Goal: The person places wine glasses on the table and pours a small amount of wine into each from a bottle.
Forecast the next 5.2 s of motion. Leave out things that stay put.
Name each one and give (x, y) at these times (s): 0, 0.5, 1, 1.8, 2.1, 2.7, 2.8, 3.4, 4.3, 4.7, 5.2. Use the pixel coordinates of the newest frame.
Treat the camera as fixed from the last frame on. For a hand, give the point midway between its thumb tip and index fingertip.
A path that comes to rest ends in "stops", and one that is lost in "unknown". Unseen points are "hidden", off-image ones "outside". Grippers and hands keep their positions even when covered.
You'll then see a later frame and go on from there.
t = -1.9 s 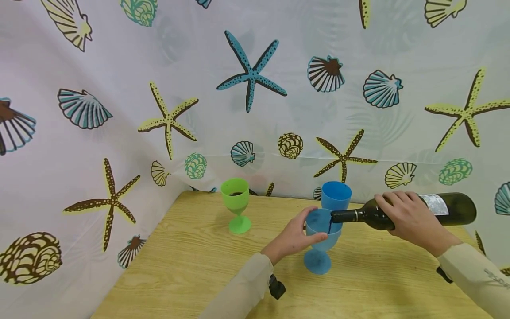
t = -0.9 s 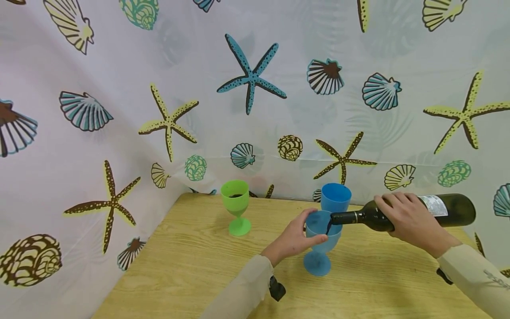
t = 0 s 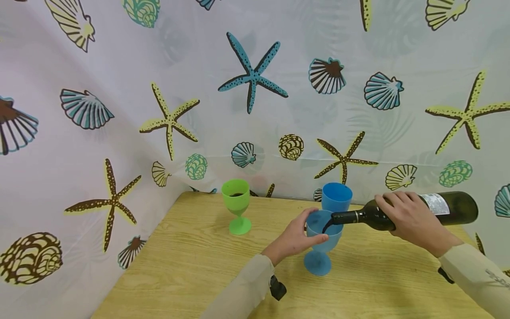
dark green wine bottle: (407, 212) (408, 211) (408, 211) (410, 210) (411, 210) (412, 210) (412, 210) (412, 209) (413, 209) (414, 211) (409, 224)

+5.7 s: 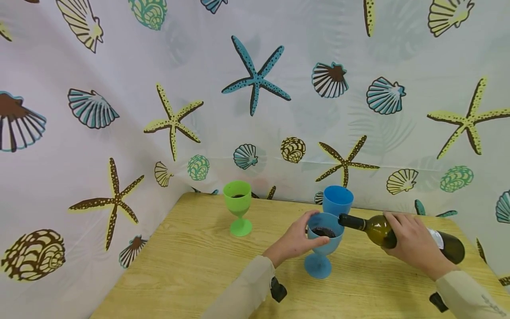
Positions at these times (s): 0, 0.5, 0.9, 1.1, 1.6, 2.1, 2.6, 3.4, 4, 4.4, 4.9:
light blue plastic goblet: (323, 245) (323, 245) (323, 245) (323, 245) (322, 245) (323, 245) (323, 245) (306, 230) (294, 218) (291, 213) (287, 209)
right hand: (357, 223) (359, 227) (367, 225) (367, 222) (368, 217) (371, 215) stops

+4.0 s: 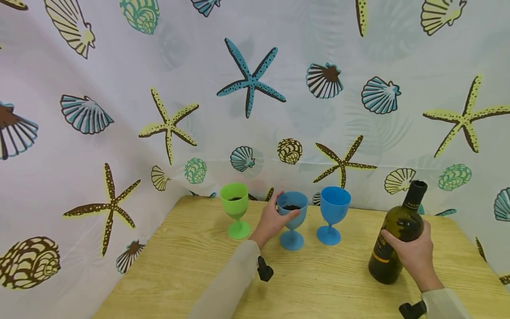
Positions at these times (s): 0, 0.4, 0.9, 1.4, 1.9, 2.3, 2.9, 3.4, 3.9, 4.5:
light blue plastic goblet: (292, 220) (289, 215) (285, 210) stops
left hand: (275, 195) (272, 191) (268, 188) (267, 187) (269, 185) (285, 186) (310, 194) stops

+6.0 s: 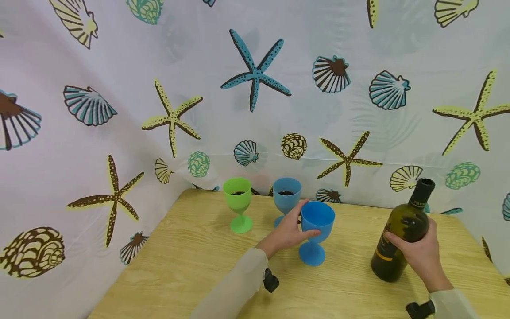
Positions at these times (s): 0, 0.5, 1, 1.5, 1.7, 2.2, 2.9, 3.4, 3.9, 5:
dark green wine bottle: (402, 235) (402, 234) (402, 235) (405, 232) (405, 232) (397, 230) (394, 225) (393, 224) (395, 219) (398, 213)
right hand: (375, 214) (375, 214) (376, 214) (375, 213) (372, 212) (361, 215) (351, 213) (348, 212) (347, 211) (349, 208)

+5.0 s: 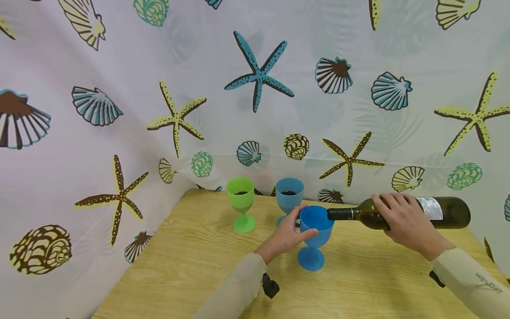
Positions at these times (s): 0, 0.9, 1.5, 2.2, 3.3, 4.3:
dark green wine bottle: (400, 213) (400, 207) (401, 205) (401, 203) stops
right hand: (351, 208) (351, 203) (351, 202) (351, 201) (351, 199) (347, 195)

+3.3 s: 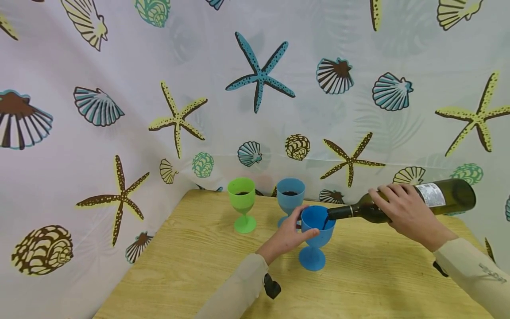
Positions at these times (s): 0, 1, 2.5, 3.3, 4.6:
dark green wine bottle: (403, 203) (401, 200) (400, 195) (400, 192) (397, 189)
right hand: (352, 200) (349, 195) (346, 189) (346, 188) (343, 186)

